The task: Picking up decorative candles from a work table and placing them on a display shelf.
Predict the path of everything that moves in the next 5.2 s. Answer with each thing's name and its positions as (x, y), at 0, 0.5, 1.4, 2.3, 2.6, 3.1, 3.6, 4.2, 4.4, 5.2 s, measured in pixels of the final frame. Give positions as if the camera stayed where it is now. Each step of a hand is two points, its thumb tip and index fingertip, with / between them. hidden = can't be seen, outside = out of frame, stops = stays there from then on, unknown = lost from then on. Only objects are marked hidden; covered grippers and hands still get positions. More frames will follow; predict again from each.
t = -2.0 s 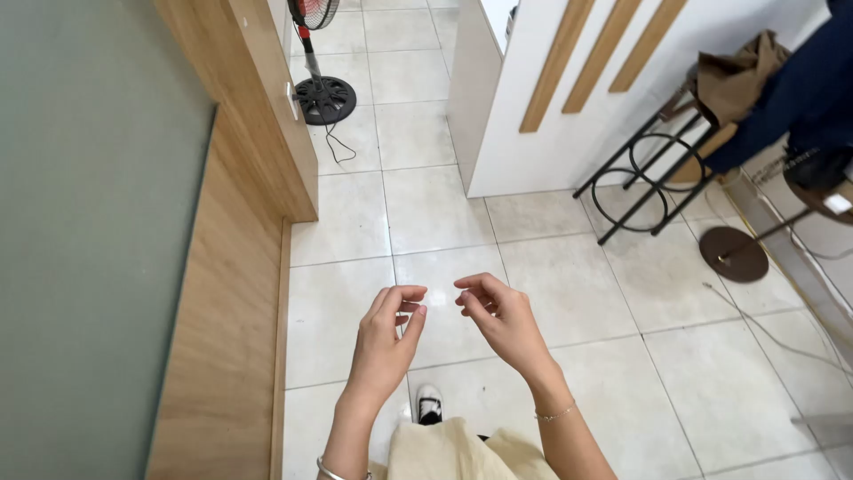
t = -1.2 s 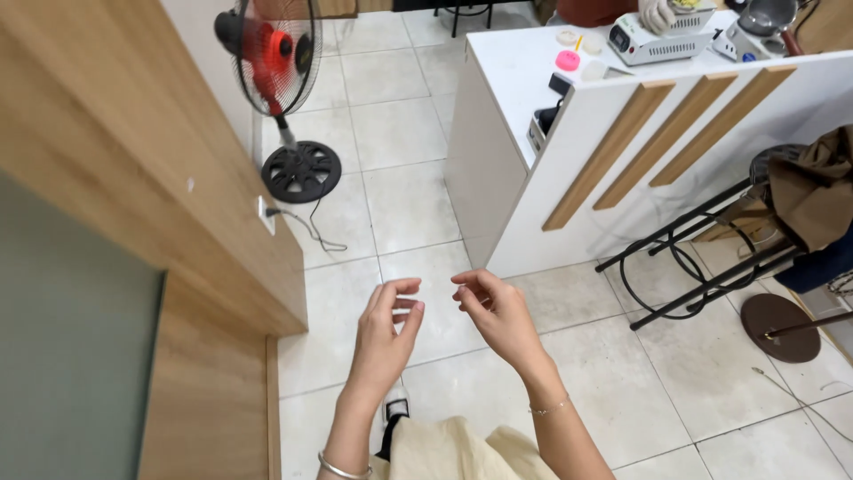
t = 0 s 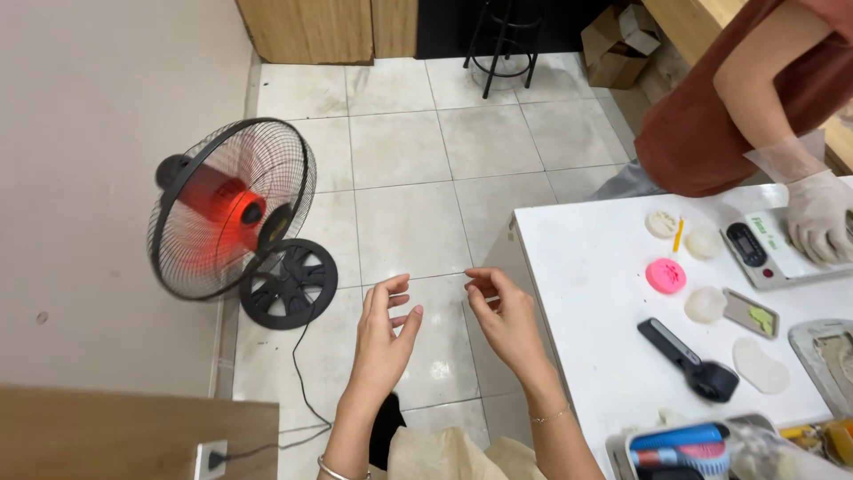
blue daisy flower candle: hidden hidden hidden hidden (809, 4) (809, 4) (809, 4) (809, 4) (809, 4) (795, 28)
left hand: (421, 309)/(407, 278) (427, 92)/(424, 72) outside outside outside outside outside outside outside (784, 28)/(799, 28)
right hand: (473, 287)/(468, 274) (476, 101)/(478, 93) outside outside outside outside outside outside outside outside

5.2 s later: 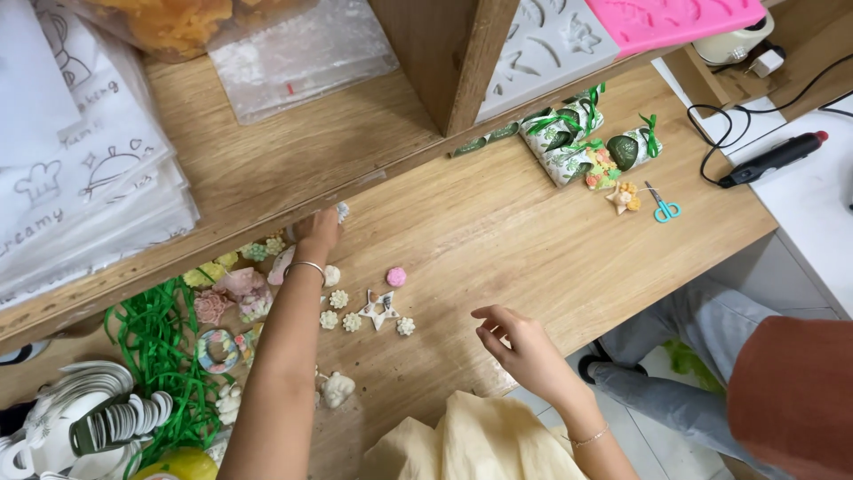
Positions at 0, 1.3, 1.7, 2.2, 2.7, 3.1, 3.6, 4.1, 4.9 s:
blue daisy flower candle: (341, 211) (417, 289) (402, 291) (402, 303) (426, 300) (439, 280) (411, 308) (429, 308) (412, 338)
left hand: (339, 226)/(331, 200) (435, 320)/(388, 274) (404, 315)/(400, 282) (386, 326)/(407, 290) (426, 326)/(425, 293) (411, 319)/(388, 282) (398, 320)/(390, 296) (420, 325)/(409, 296) (430, 368)/(391, 313)
right hand: (479, 331)/(474, 316) (464, 279)/(438, 276) (475, 302)/(439, 286) (482, 299)/(464, 269) (454, 313)/(443, 295) (461, 294)/(457, 278) (445, 339)/(430, 335) (456, 330)/(433, 307) (470, 316)/(416, 308)

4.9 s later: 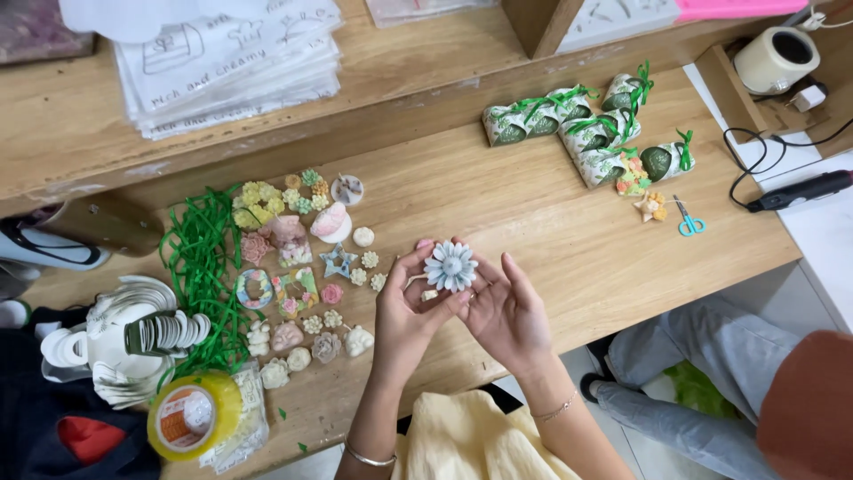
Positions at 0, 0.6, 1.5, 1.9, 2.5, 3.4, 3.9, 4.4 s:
blue daisy flower candle: (450, 265) (453, 262) outside outside outside outside outside outside
left hand: (464, 294)/(433, 245) (479, 280)/(424, 246) outside outside outside outside outside outside
right hand: (506, 254)/(456, 242) (495, 231)/(445, 247) outside outside outside outside outside outside

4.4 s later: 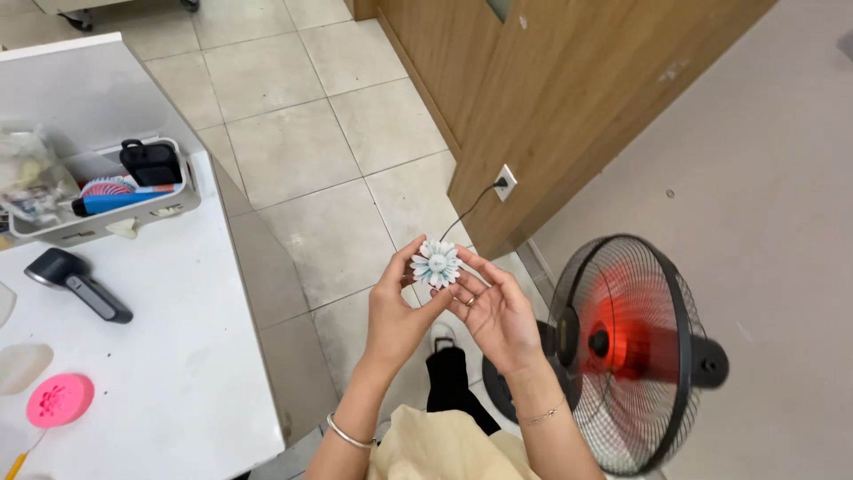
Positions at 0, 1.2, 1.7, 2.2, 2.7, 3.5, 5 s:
blue daisy flower candle: (436, 263) outside outside outside outside outside outside
left hand: (451, 289)/(424, 237) outside outside outside outside outside outside
right hand: (491, 265)/(456, 251) outside outside outside outside outside outside

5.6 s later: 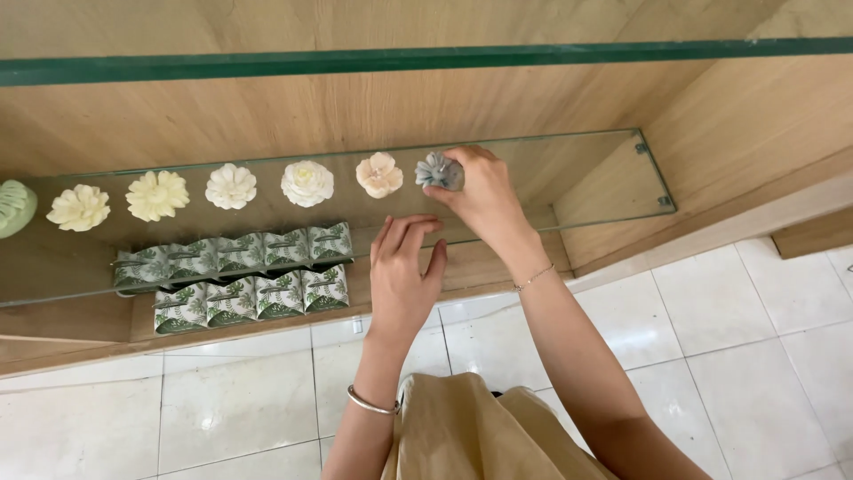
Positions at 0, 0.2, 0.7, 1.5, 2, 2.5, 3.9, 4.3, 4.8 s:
left hand: (439, 243)/(437, 229) (442, 242)/(434, 229) (454, 259)/(446, 223) (792, 396)/(803, 379) outside outside outside outside outside
right hand: (429, 189)/(447, 155) (429, 190)/(446, 154) (451, 200)/(477, 149) (745, 418)/(750, 403) outside outside outside outside outside

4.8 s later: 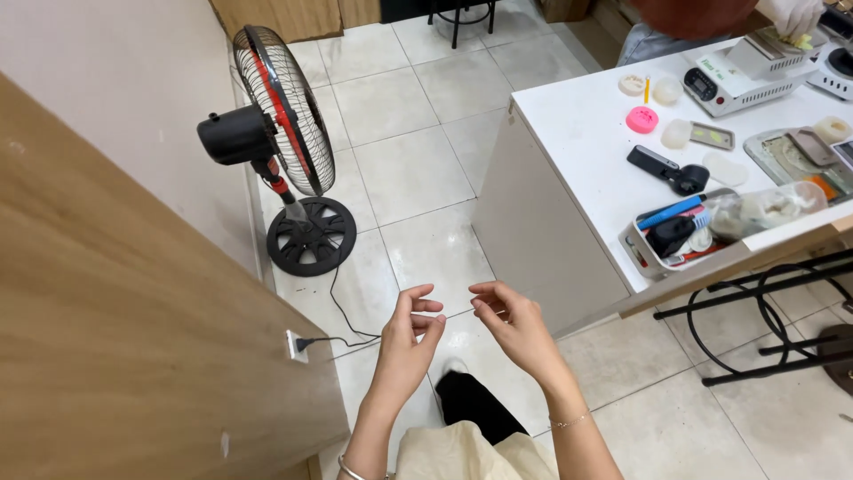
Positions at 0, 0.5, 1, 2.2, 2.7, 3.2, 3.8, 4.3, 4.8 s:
left hand: (442, 319)/(430, 289) (434, 112)/(423, 96) (446, 26)/(439, 13) outside outside outside outside outside outside
right hand: (476, 302)/(472, 291) (458, 100)/(455, 99) (471, 25)/(469, 25) outside outside outside outside outside outside

